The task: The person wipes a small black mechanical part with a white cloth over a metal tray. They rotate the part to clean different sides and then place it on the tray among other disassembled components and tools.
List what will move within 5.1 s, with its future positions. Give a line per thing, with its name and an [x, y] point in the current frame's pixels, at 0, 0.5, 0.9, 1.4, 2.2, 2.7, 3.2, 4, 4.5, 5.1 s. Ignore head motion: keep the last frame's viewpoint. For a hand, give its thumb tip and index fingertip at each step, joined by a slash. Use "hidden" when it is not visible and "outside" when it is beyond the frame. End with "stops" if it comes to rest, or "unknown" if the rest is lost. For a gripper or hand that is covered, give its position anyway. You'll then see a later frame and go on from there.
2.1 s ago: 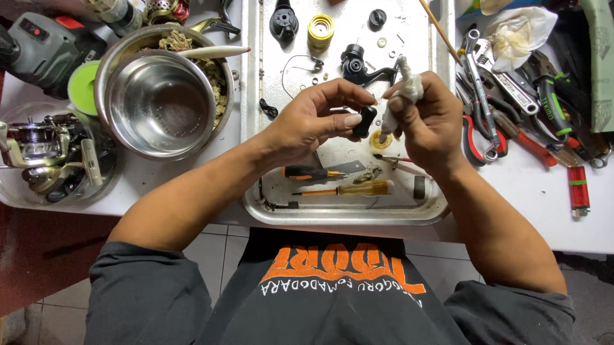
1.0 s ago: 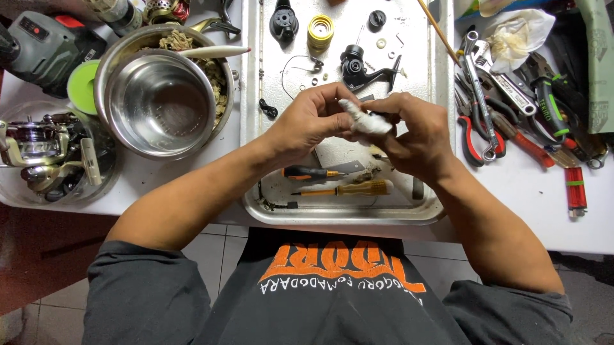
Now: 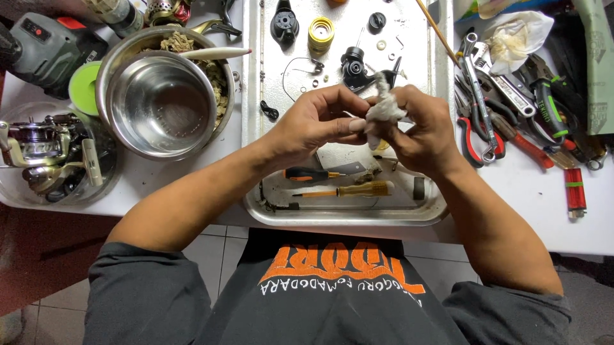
small black reel handle knob: [363, 128] [363, 128] [363, 126] [366, 121] [363, 120] [367, 118] [355, 106] [359, 102] [359, 103] [361, 115]
twisted white cloth: [384, 109] [388, 108] [390, 105] [419, 88] [387, 106] [381, 103] [406, 87] [384, 99] [376, 91] [369, 106]
left hand: [363, 123]/[369, 107] [359, 122]/[361, 98] [359, 121]/[364, 81] [362, 126]/[365, 75] [360, 126]/[369, 102] [360, 125]/[360, 86] [359, 117]/[358, 97] [361, 113]/[359, 84] [359, 112]/[361, 92] [357, 118]/[361, 108]
right hand: [366, 123]/[378, 114] [372, 121]/[379, 116] [374, 118]/[381, 118] [404, 92]/[399, 108] [376, 94]/[371, 134] [372, 124]/[379, 131] [401, 89]/[388, 100] [376, 107]/[374, 105] [386, 105]/[377, 70] [370, 114]/[371, 121]

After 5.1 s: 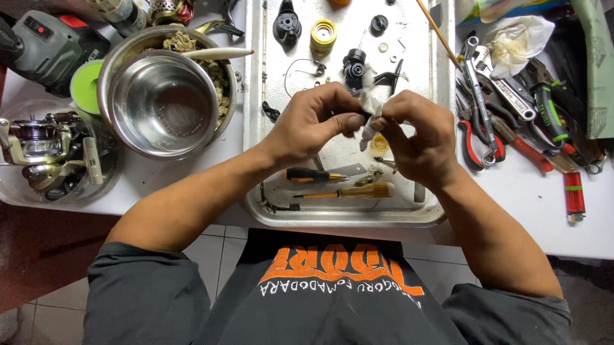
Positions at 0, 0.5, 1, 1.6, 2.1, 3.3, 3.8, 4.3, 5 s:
small black reel handle knob: [363, 116] [365, 116] [366, 112] [360, 107] [358, 105] [358, 115] [358, 111] [363, 116] [356, 113]
twisted white cloth: [371, 107] [374, 106] [381, 106] [403, 77] [399, 87] [404, 101] [376, 105] [383, 109] [375, 103]
left hand: [358, 119]/[363, 109] [366, 124]/[364, 117] [367, 116]/[380, 99] [361, 120]/[360, 94] [358, 117]/[365, 88] [364, 129]/[367, 104] [356, 120]/[358, 104] [358, 121]/[365, 107] [357, 117]/[367, 103]
right hand: [372, 116]/[373, 122] [380, 115]/[381, 119] [385, 100]/[387, 106] [411, 85]/[415, 82] [405, 105]/[412, 90] [396, 108]/[419, 107] [374, 115]/[378, 110] [379, 117]/[384, 108] [380, 107]/[376, 103]

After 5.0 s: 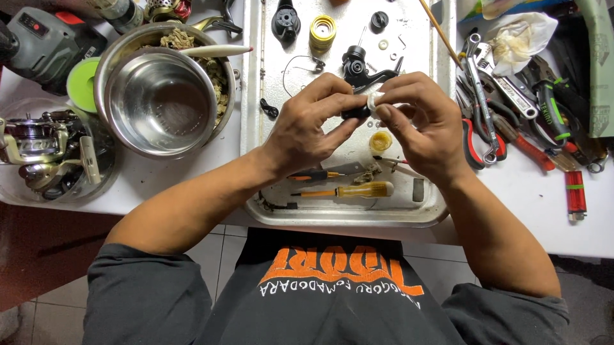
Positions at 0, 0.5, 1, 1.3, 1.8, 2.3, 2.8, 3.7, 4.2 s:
small black reel handle knob: [356, 112] [355, 120] [364, 126] [360, 134] [362, 124] [365, 127] [369, 141] [360, 126] [367, 135]
twisted white cloth: [375, 102] [374, 113] [379, 122] [384, 127] [381, 119] [387, 120] [389, 138] [388, 122] [389, 124]
left hand: [356, 116]/[367, 102] [359, 120]/[363, 116] [363, 121]/[360, 128] [362, 136]/[355, 129] [362, 116]/[361, 117] [365, 129]/[373, 126] [365, 136]/[368, 134] [364, 132]/[376, 120] [365, 133]/[363, 134]
right hand: [380, 105]/[376, 101] [371, 116]/[372, 98] [371, 122]/[372, 121] [375, 138]/[381, 131] [373, 124]/[374, 121] [377, 130]/[383, 123] [374, 150]/[384, 139] [379, 137]/[385, 126] [378, 136]/[386, 133]

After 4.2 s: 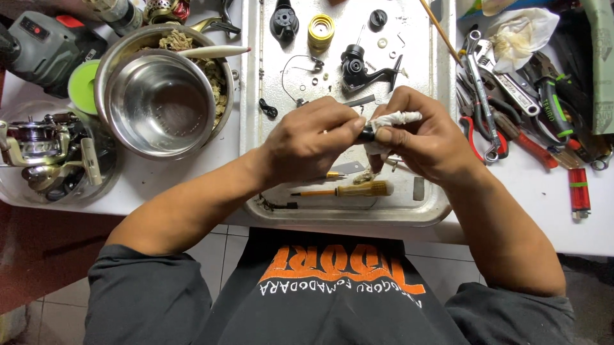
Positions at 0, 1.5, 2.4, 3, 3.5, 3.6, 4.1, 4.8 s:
small black reel handle knob: [366, 134] [365, 127] [363, 142] [355, 133] [359, 103] [359, 100] [359, 103] [363, 117]
twisted white cloth: [387, 124] [393, 123] [403, 143] [423, 77] [413, 88] [401, 100] [386, 108] [393, 106]
left hand: [363, 132]/[361, 134] [365, 133]/[362, 131] [359, 123]/[367, 145] [346, 122]/[359, 122] [357, 109]/[357, 79] [357, 108]/[357, 87] [357, 115]/[369, 88] [358, 123]/[366, 94]
right hand: [376, 135]/[384, 132] [378, 131]/[378, 118] [375, 142]/[378, 135] [425, 73]/[426, 66] [414, 92]/[426, 72] [404, 110]/[411, 94] [382, 111]/[385, 98] [389, 110]/[390, 92]

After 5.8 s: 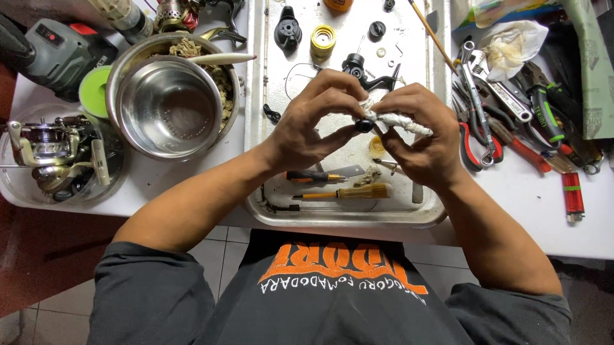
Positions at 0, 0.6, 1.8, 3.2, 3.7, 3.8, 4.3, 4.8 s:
small black reel handle knob: [364, 125] [364, 119] [358, 111] [361, 113] [356, 102] [353, 99] [359, 107] [363, 117]
left hand: [361, 125]/[364, 112] [359, 126]/[364, 109] [361, 124]/[362, 101] [357, 121]/[362, 104] [361, 113]/[357, 90] [351, 101]/[348, 82] [359, 119]/[353, 99] [361, 126]/[357, 114]
right hand: [377, 123]/[376, 109] [377, 125]/[370, 110] [372, 113]/[376, 108] [374, 112]/[375, 107] [371, 111]/[371, 103] [370, 114]/[372, 105] [376, 114]/[381, 103] [369, 121]/[373, 113]

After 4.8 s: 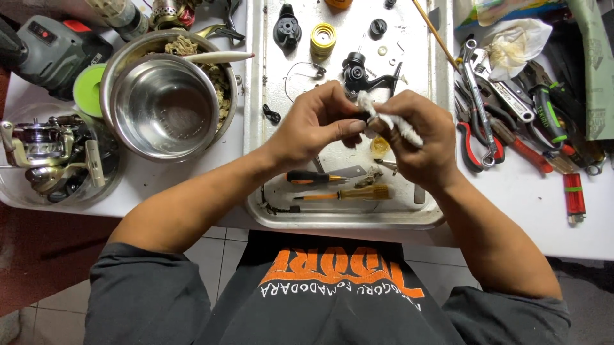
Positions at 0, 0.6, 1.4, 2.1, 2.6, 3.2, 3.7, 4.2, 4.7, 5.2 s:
small black reel handle knob: [364, 117] [363, 104] [356, 98] [360, 101] [363, 118] [360, 110] [363, 111] [360, 120] stops
twisted white cloth: [388, 119] [394, 111] [375, 116] [385, 111] [370, 109] [372, 105] [374, 108] [355, 96] [369, 105] [370, 101]
left hand: [362, 127]/[357, 114] [364, 115]/[367, 87] [354, 103]/[359, 77] [357, 105]/[355, 93] [362, 110]/[354, 104] [367, 122]/[369, 117] [355, 97]/[366, 117] [359, 104]/[359, 131] [364, 116]/[350, 132] [356, 109]/[356, 94]
right hand: [370, 121]/[374, 113] [378, 110]/[384, 97] [367, 115]/[368, 93] [372, 112]/[375, 95] [362, 119]/[364, 96] [372, 113]/[369, 97] [366, 119]/[367, 98] [368, 120]/[357, 108] [369, 117]/[367, 115] [369, 118]/[366, 110]

